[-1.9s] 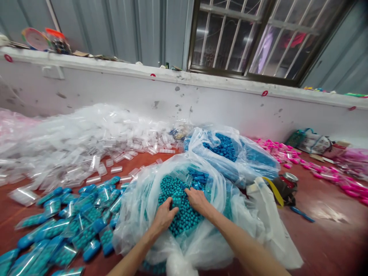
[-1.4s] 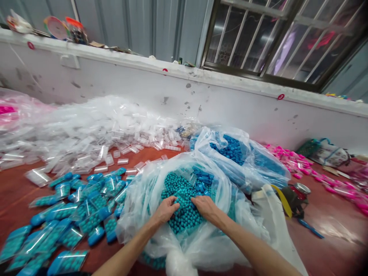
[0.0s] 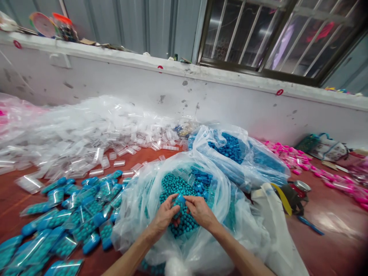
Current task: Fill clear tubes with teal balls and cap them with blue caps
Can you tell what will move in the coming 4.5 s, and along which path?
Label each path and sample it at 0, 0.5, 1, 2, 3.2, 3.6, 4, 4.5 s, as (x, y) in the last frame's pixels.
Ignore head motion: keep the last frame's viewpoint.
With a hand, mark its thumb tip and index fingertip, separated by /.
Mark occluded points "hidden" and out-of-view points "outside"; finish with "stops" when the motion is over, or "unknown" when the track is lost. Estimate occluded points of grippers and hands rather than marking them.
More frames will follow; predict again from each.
clear plastic tube: (177, 211) (176, 214) (176, 211) (121, 201) hidden hidden hidden hidden
blue cap: (180, 200) (178, 204) (179, 201) (128, 192) hidden hidden hidden hidden
blue cap: hidden hidden hidden hidden (193, 198) (190, 195) (185, 195) (183, 197)
left hand: (183, 205)/(180, 196) (181, 203)/(178, 198) (182, 206)/(178, 195) (130, 197)/(129, 187) (185, 203)/(186, 200) (182, 200)/(183, 201) (182, 201)/(182, 199) (185, 205)/(182, 195)
right hand: (185, 201)/(181, 209) (185, 206)/(180, 210) (183, 207)/(178, 193) (184, 213)/(181, 202) (198, 203)/(196, 202) (192, 197)/(189, 194) (192, 195)/(189, 198) (188, 199)/(186, 205)

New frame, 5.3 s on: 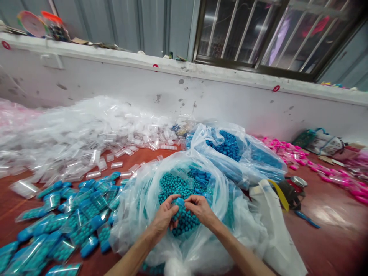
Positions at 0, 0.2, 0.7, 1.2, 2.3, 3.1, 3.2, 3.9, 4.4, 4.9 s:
clear plastic tube: hidden hidden hidden hidden (176, 198) (178, 198) (178, 198) (179, 205) (181, 211) (179, 218)
blue cap: hidden hidden hidden hidden hidden (181, 192) (182, 192) (181, 196) (181, 199) (178, 203)
left hand: (182, 204)/(180, 196) (181, 203)/(179, 198) (179, 205)/(175, 192) (180, 203)/(179, 199) (178, 196)/(177, 191) (180, 194)/(180, 191) (181, 194)/(181, 190) unknown
right hand: (184, 205)/(183, 209) (184, 205)/(182, 210) (180, 206)/(176, 196) (171, 222)/(175, 199) (196, 196)/(192, 197) (188, 191)/(182, 192) (187, 191)/(182, 193) (190, 212)/(187, 207) (181, 226)/(183, 195) (175, 225)/(177, 202)

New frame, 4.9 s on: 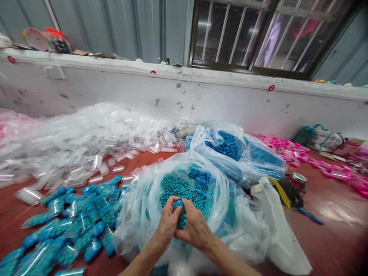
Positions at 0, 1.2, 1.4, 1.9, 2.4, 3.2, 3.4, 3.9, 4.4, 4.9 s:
large plastic bag of teal balls: (183, 211) (183, 211) (183, 211) (181, 207) (184, 198) (185, 209) stops
clear plastic tube: hidden (183, 196) (176, 205) (166, 199) (166, 185) (183, 206) (183, 206) (180, 210) (178, 210) (180, 215)
blue cap: hidden hidden hidden hidden hidden hidden hidden (195, 206) (191, 202) (182, 205)
left hand: (183, 206)/(182, 202) (186, 198)/(187, 194) (180, 204)/(180, 204) (170, 201)/(170, 201) (169, 189)/(169, 188) (189, 203)/(186, 204) (189, 202)/(186, 202) (183, 207)/(180, 205) (179, 203)/(179, 203) (185, 211)/(183, 202)
right hand: (177, 226)/(178, 203) (188, 191)/(185, 194) (192, 239)/(188, 209) (198, 216)/(197, 221) (205, 201)/(202, 204) (190, 197)/(188, 198) (205, 191)/(201, 192) (199, 207)/(193, 206) (192, 204)/(189, 197) (187, 206)/(185, 215)

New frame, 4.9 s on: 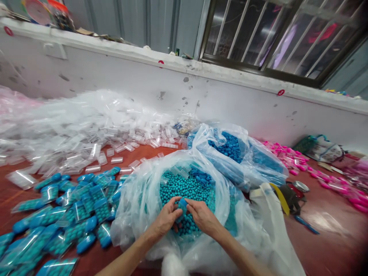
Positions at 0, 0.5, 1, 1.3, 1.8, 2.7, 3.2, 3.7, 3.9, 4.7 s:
clear plastic tube: (179, 213) (179, 218) (181, 213) (183, 218) (158, 209) hidden hidden hidden hidden hidden
blue cap: (182, 203) (181, 208) (183, 202) (182, 205) (164, 200) hidden hidden hidden hidden hidden
left hand: (185, 210)/(183, 200) (184, 208)/(182, 204) (184, 207)/(183, 195) (186, 209)/(185, 203) (163, 202)/(163, 195) (167, 204)/(176, 191) (171, 202)/(174, 201) (186, 198)/(184, 197) (188, 198)/(184, 195) (181, 200)/(175, 191)
right hand: (187, 205)/(184, 213) (188, 214)/(182, 214) (180, 223)/(181, 198) (177, 225)/(178, 204) (177, 228)/(177, 200) (177, 196)/(173, 199) (196, 197)/(192, 192) (203, 186)/(198, 183) (203, 188)/(199, 187) (194, 199)/(190, 199)

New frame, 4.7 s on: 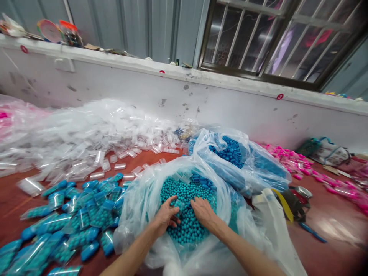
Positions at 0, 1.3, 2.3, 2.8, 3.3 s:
clear plastic tube: (176, 208) (180, 212) (183, 217) stops
left hand: (182, 207)/(177, 198) (185, 208)/(184, 201) (191, 209)/(186, 202) unknown
right hand: (196, 206)/(191, 206) (186, 207)/(186, 206) (192, 215)/(192, 221) (189, 213)/(190, 202) (177, 234)/(183, 200)

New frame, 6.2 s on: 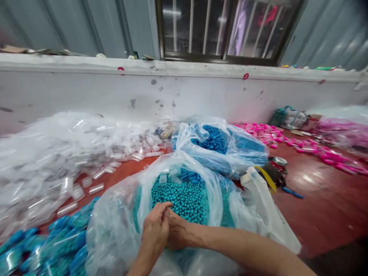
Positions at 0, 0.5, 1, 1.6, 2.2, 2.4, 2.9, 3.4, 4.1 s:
clear plastic tube: hidden hidden (175, 207) (165, 213) (174, 216) (174, 215) (175, 213) (175, 212) (173, 214)
left hand: (162, 208)/(166, 205) (163, 216)/(164, 207) (169, 215)/(174, 201) (171, 214)/(168, 207) (172, 220)/(173, 221) (177, 213)/(178, 214) (181, 214)/(178, 210) stops

